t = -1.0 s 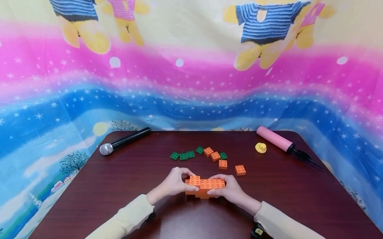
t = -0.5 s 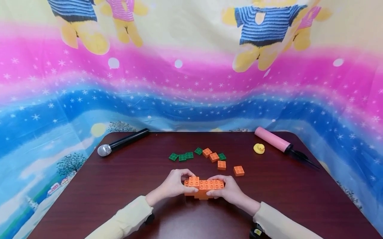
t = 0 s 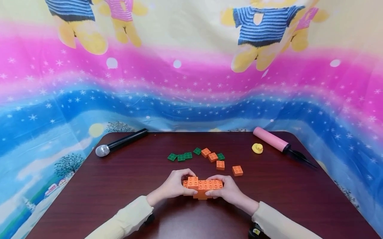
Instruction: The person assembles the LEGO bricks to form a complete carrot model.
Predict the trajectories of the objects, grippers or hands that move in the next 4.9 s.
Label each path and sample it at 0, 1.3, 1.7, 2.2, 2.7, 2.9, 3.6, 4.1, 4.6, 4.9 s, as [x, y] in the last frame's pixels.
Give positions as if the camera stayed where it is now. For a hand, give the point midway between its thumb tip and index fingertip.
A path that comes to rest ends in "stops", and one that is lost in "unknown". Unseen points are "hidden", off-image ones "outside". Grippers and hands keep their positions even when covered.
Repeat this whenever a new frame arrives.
orange square LEGO brick: [238, 171] [238, 171] [236, 170] [233, 171] [228, 166] [222, 171] [214, 181] stops
right hand: [203, 186] [237, 169] [232, 171] [229, 169] [222, 165] [217, 169] [207, 180] stops

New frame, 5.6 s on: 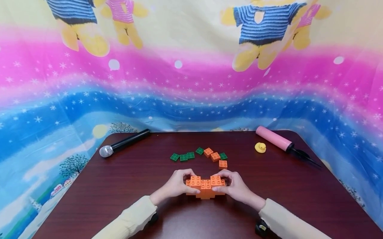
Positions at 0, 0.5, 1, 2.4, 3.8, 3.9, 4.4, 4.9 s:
orange square LEGO brick: [223, 164] [223, 164] [223, 164] [223, 164] [217, 163] [214, 165] [206, 176] [206, 179]
right hand: [209, 181] [208, 182] [209, 182] [221, 163] [214, 163] [212, 165] [203, 175] [203, 178]

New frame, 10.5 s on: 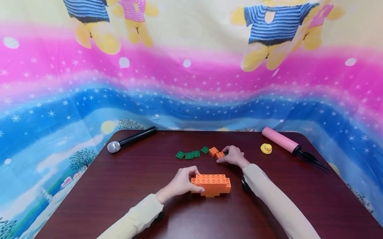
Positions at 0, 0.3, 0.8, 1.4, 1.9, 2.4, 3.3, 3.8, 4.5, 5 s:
orange square LEGO brick: [220, 155] [221, 154] [220, 149] [212, 160] [208, 174] stops
right hand: [217, 156] [218, 154] [215, 149] [206, 160] [203, 175] [202, 176] [201, 178] [202, 177] [212, 150] [212, 151]

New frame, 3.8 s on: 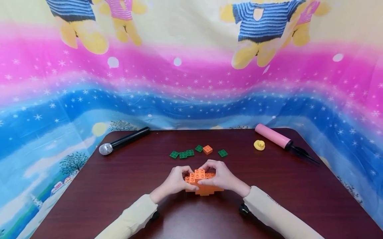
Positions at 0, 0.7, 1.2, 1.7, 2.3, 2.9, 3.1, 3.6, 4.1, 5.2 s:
orange square LEGO brick: [208, 149] [208, 149] [207, 150] [207, 149] [206, 149] [209, 151] [211, 156] [214, 170] [211, 173] [211, 173]
right hand: [195, 177] [205, 149] [206, 150] [204, 149] [204, 149] [208, 151] [210, 157] [211, 171] [209, 174] [206, 177]

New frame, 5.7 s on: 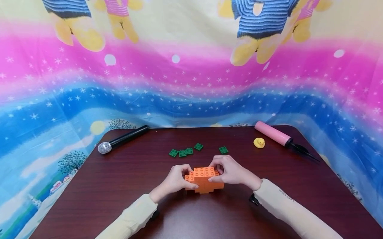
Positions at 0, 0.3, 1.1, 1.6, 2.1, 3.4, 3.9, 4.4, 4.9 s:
green square LEGO plate: [223, 150] [223, 150] [223, 150] [223, 150] [222, 151] [215, 170] stops
right hand: [206, 176] [205, 175] [226, 149] [221, 149] [220, 151] [212, 170] stops

